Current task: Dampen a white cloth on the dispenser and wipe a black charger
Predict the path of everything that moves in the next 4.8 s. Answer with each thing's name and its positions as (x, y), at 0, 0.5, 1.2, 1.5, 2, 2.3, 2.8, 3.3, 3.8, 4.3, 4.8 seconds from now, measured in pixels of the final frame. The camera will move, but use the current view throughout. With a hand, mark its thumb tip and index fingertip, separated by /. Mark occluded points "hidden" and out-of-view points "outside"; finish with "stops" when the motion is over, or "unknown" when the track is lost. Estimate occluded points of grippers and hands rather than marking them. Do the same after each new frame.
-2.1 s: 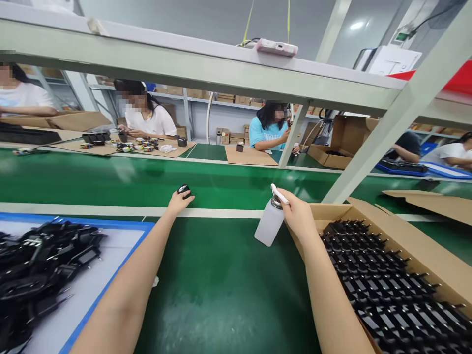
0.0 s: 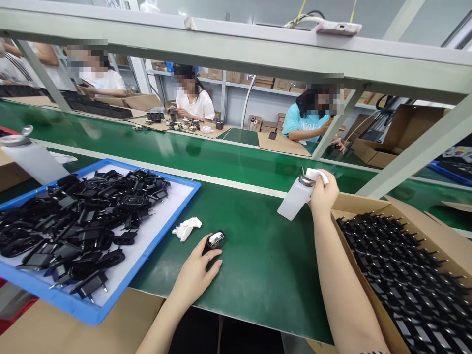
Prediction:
folded white cloth: (316, 175) (248, 206) (207, 246) (223, 244) (220, 239) (221, 241) (208, 251) (224, 226) (203, 252) (259, 229) (258, 229)
black charger body: (215, 241) (216, 240) (205, 243) (209, 244) (211, 245) (212, 245) (220, 238) (216, 242) (219, 239) (218, 244) (218, 244)
left hand: (218, 260)/(222, 252) (213, 251)/(204, 235) (206, 246)/(214, 243) (215, 247)/(213, 235) (217, 248)/(213, 236) (218, 248)/(213, 236) (211, 249)/(212, 241) (219, 249)/(213, 238) (208, 248)/(214, 241) (195, 256)/(196, 235) (112, 242)/(120, 236)
right hand: (320, 177)/(316, 171) (249, 199)/(243, 197) (217, 255)/(197, 246) (232, 240)/(217, 249) (229, 240)/(210, 234) (233, 246)/(215, 233) (216, 262)/(198, 245) (231, 229)/(223, 219) (214, 261)/(192, 248) (255, 223)/(251, 223) (254, 215)/(252, 211)

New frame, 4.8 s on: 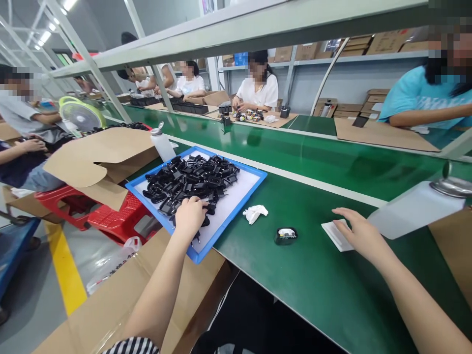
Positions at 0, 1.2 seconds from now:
black charger plug cover: (204, 205) (286, 231)
left hand: (203, 208)/(207, 206) (286, 239)/(284, 224)
right hand: (336, 218)/(330, 212) (291, 233)/(283, 229)

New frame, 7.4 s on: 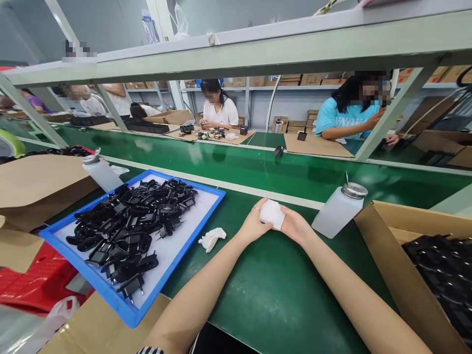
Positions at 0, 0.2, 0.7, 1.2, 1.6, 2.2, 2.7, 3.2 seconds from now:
folded white cloth: (271, 213) (274, 214) (277, 215) (258, 213) (256, 214) (265, 218) (273, 220) (273, 222)
left hand: (270, 223)/(267, 198) (265, 222)/(274, 202) (270, 219)/(279, 209) (244, 203)/(251, 199) (246, 204)/(249, 201) (261, 209)/(266, 199) (267, 219)/(275, 207) (266, 221)/(274, 208)
right hand: (278, 207)/(272, 202) (277, 209)/(271, 203) (278, 207)/(272, 202) (275, 212)/(272, 210) (269, 222)/(272, 210) (273, 221)/(274, 210) (277, 217)/(278, 208) (277, 218)/(279, 209)

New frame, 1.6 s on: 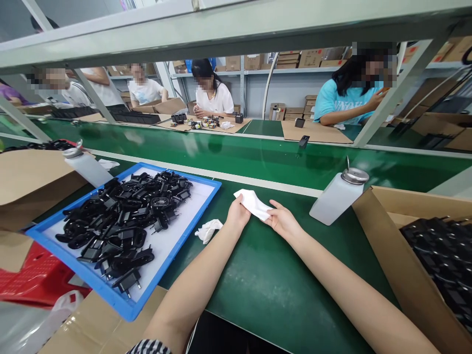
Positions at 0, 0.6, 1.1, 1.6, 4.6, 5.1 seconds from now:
folded white cloth: (254, 205) (263, 208) (271, 209) (271, 211) (271, 204) (399, 162)
left hand: (243, 194)/(246, 191) (259, 199)/(263, 188) (265, 208)/(272, 196) (264, 210)/(271, 197) (270, 215)/(272, 192) (265, 205)/(267, 188)
right hand: (267, 212)/(270, 200) (271, 210)/(272, 199) (275, 207)/(276, 197) (275, 207)/(277, 198) (268, 202)/(268, 210) (401, 157)/(388, 161)

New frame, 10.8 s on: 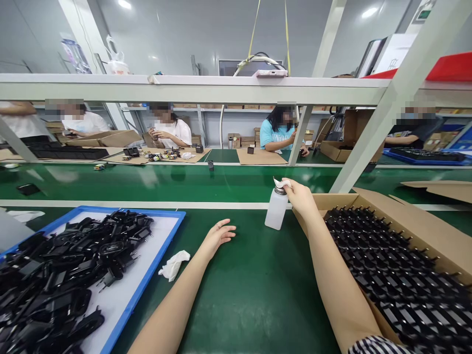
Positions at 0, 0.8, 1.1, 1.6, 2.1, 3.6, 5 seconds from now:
right hand: (286, 185)/(280, 180) (285, 187)/(280, 181) (285, 187)/(279, 180) (285, 184)/(281, 178) (287, 185)/(283, 179) (286, 186)/(282, 180) (273, 184)/(270, 184)

